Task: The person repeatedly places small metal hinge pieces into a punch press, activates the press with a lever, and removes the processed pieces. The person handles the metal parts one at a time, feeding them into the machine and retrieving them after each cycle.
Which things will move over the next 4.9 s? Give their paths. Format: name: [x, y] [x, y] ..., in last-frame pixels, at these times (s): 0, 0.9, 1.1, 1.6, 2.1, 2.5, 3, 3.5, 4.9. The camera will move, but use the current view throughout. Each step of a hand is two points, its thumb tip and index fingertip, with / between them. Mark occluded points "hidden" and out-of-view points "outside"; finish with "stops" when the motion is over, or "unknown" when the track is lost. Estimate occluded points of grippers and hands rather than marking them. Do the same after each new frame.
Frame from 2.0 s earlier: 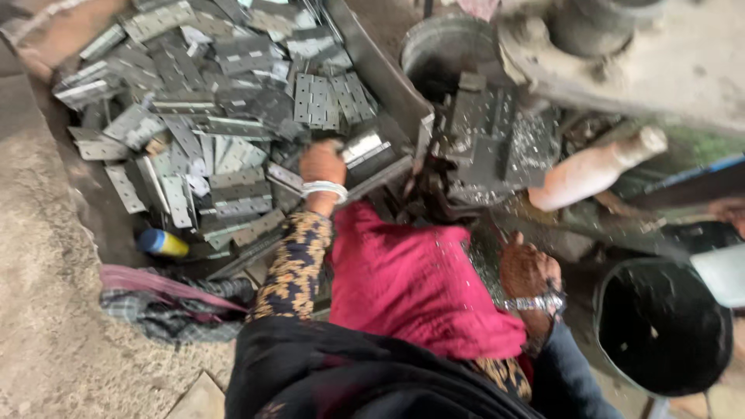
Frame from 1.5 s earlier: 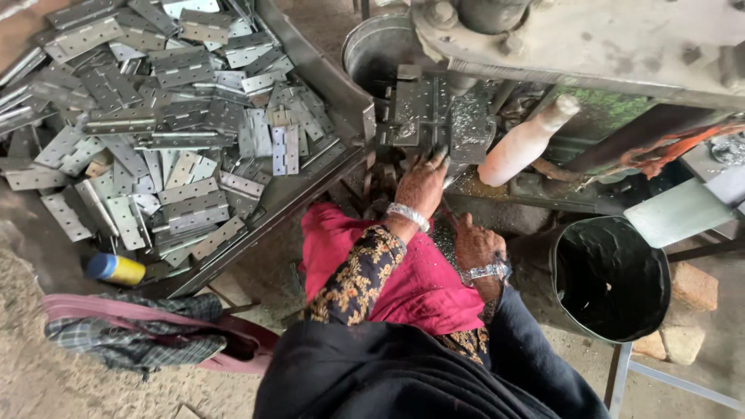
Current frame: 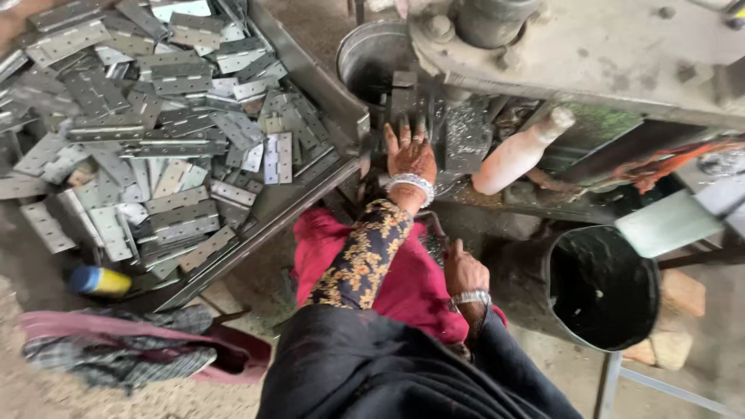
metal press lever: [440, 232] [441, 204] [443, 207] [448, 216] [444, 223] [444, 218] [445, 218] [439, 214] [445, 242]
steel hinge: [416, 120] [424, 163] [431, 124] [419, 131] [418, 129] [419, 118] [420, 109] hidden hidden
shiny silver hinge: [278, 158] [278, 158] [278, 158] [278, 158] [278, 158] [278, 158] [278, 158] [278, 158] [420, 131]
left hand: [429, 147]/[426, 131] [438, 173]/[432, 150] [444, 146]/[438, 145] [438, 160]/[424, 152] [432, 158]/[425, 153] [426, 152]/[423, 146] [427, 141]/[422, 133] [380, 162]/[378, 161] [434, 166]/[430, 163]
right hand: [447, 253]/[458, 249] [458, 214]/[461, 202] [459, 219]/[462, 216] [457, 221]/[461, 238] [454, 239]/[462, 235] [451, 237]/[460, 232] [456, 235]/[460, 235] [460, 226]/[466, 210] [451, 256]/[460, 254]

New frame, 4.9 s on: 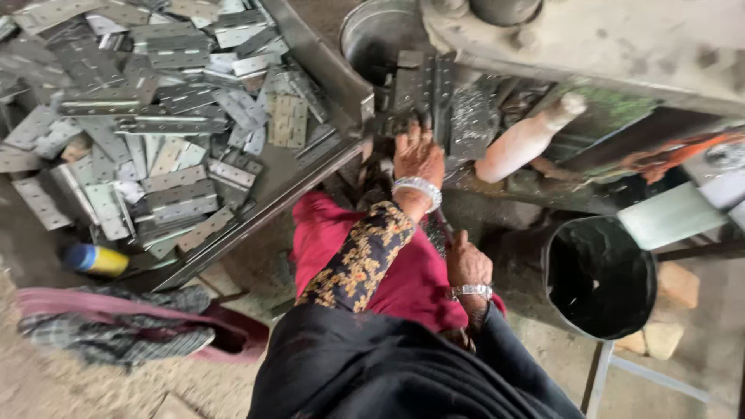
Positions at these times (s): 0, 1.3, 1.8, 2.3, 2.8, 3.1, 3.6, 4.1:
metal press lever: [445, 228] [442, 221] [444, 192] [446, 190] [445, 225] [444, 225] [441, 219] [441, 218]
shiny silver hinge: [424, 114] [426, 89] [421, 146] [425, 142] [427, 125] [427, 110] [425, 98] [430, 85]
left hand: [437, 151]/[433, 148] [439, 112]/[434, 97] [443, 166]/[439, 147] [437, 159]/[424, 153] [435, 148]/[430, 135] [435, 138]/[430, 125] [435, 132]/[432, 116] [440, 119]/[435, 102]
right hand: [450, 242]/[460, 240] [450, 243]/[460, 240] [460, 196]/[463, 207] [463, 202]/[468, 193] [447, 240]/[457, 238] [447, 241]/[463, 228] [454, 238]/[466, 228] [449, 238]/[458, 238]

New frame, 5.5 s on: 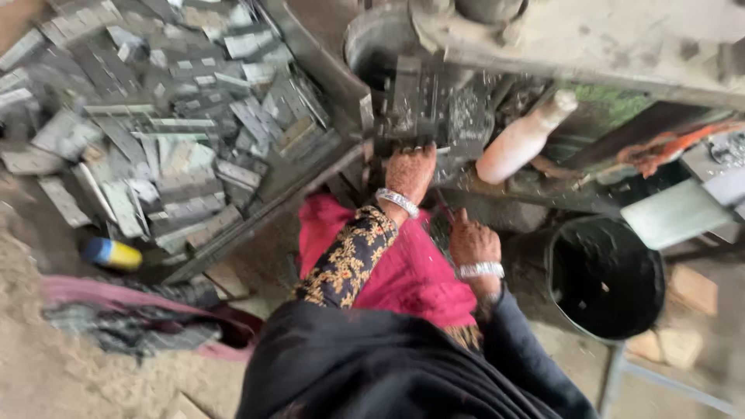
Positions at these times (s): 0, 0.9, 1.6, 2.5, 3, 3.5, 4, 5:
metal press lever: [445, 207] [445, 223] [449, 209] [445, 207] [446, 202] [447, 197] [447, 207] [443, 217]
tan-tinted steel hinge: [417, 147] [421, 118] [424, 101] [424, 101] [434, 112] [424, 117] [422, 112] [421, 119]
left hand: [435, 150]/[435, 141] [440, 146]/[427, 135] [430, 138]/[426, 131] [439, 135]/[427, 116] [448, 133]/[442, 137] [447, 136]/[429, 118] [433, 137]/[429, 128] [428, 149]/[428, 136]
right hand: [454, 225]/[461, 219] [448, 240]/[460, 237] [458, 221]/[469, 211] [456, 223]/[466, 209] [460, 195]/[465, 205] [459, 200]/[465, 210] [455, 220]/[467, 221] [450, 227]/[464, 219]

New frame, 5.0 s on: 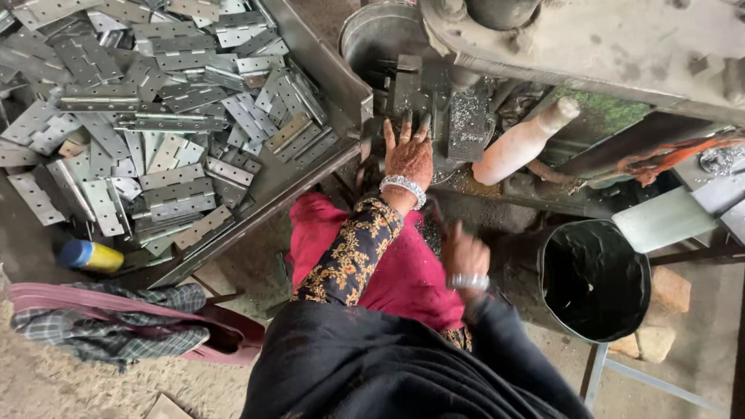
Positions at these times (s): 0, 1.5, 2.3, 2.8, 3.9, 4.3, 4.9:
metal press lever: [439, 219] [436, 220] [444, 202] [446, 207] [441, 230] [445, 209] [440, 219]
tan-tinted steel hinge: [420, 120] [424, 89] hidden hidden hidden hidden hidden
dark steel hinge: [305, 94] [305, 94] [279, 89] [431, 143] [421, 122] stops
left hand: [427, 151]/[427, 137] [431, 117]/[435, 97] [291, 107]/[284, 97] [434, 164]/[434, 153] [435, 148]/[426, 139] [434, 141]/[427, 134] [431, 146]/[428, 130]
right hand: [446, 230]/[460, 221] [441, 240]/[452, 237] [458, 223]/[467, 216] [460, 220]/[465, 213] [446, 243]/[458, 232] [457, 221]/[464, 213] [451, 240]/[460, 235]

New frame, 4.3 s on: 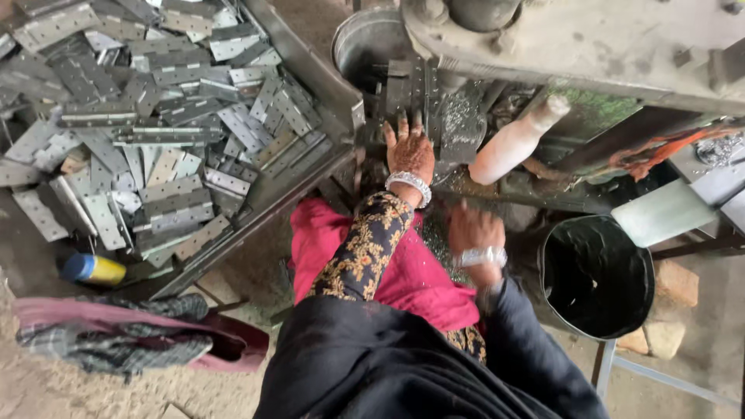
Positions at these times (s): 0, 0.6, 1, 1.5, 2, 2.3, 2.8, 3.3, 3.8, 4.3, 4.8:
metal press lever: [442, 209] [438, 220] [437, 222] [437, 225] [437, 225] [439, 195] [448, 199] [445, 206] [444, 213] [438, 221] [436, 222]
dark steel hinge: [416, 116] [414, 119] [416, 112] [415, 108] [419, 92] [418, 136] [426, 127] [417, 122] [418, 124] [418, 115] [412, 120]
left hand: [428, 143]/[421, 137] [425, 148]/[422, 132] [423, 143]/[421, 122] [422, 134]/[419, 119] [429, 118]/[423, 105] [432, 157]/[411, 135] [434, 147]/[429, 153] [431, 146]/[421, 137] [428, 150]/[418, 146] [428, 140]/[422, 134] [421, 142]/[419, 136]
right hand: [455, 221]/[461, 214] [449, 240]/[458, 236] [448, 237]/[457, 232] [447, 244]/[458, 236] [448, 248]/[456, 236] [455, 204]/[460, 205] [455, 209]/[459, 210] [453, 220]/[459, 212] [451, 230]/[458, 225] [448, 235]/[459, 225] [448, 247]/[455, 235]

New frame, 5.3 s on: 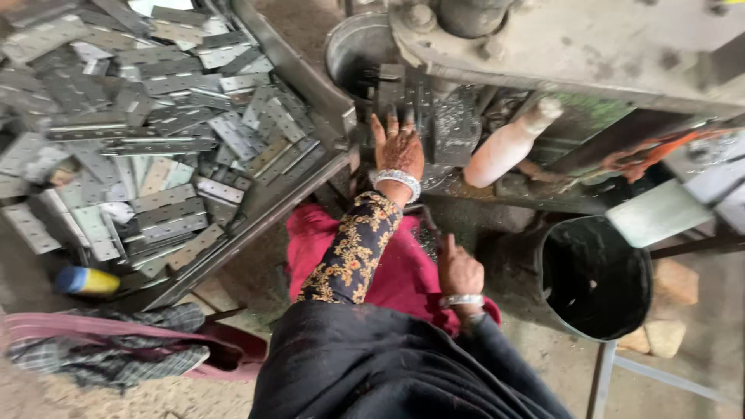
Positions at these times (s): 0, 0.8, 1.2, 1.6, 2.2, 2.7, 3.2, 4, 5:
metal press lever: [433, 228] [435, 204] [431, 193] [438, 198] [442, 206] [436, 234] [435, 231] [431, 227] [434, 199]
brownish steel hinge: [270, 155] [270, 155] [278, 154] [319, 151] [408, 131] [410, 131] [410, 117] [413, 92] [409, 150]
left hand: [417, 136]/[417, 125] [350, 162]/[343, 149] [297, 169]/[263, 136] [323, 156]/[317, 146] [420, 168]/[410, 161] [426, 151]/[413, 136] [420, 141]/[417, 135] [420, 125]/[414, 113] [433, 163]/[420, 150]
right hand: [438, 248]/[447, 242] [454, 223]/[461, 206] [444, 206]/[462, 196] [453, 213]/[463, 210] [452, 217]/[456, 203] [437, 250]/[451, 249] [435, 243]/[448, 244] [444, 248]/[452, 249] [453, 213]/[457, 205]

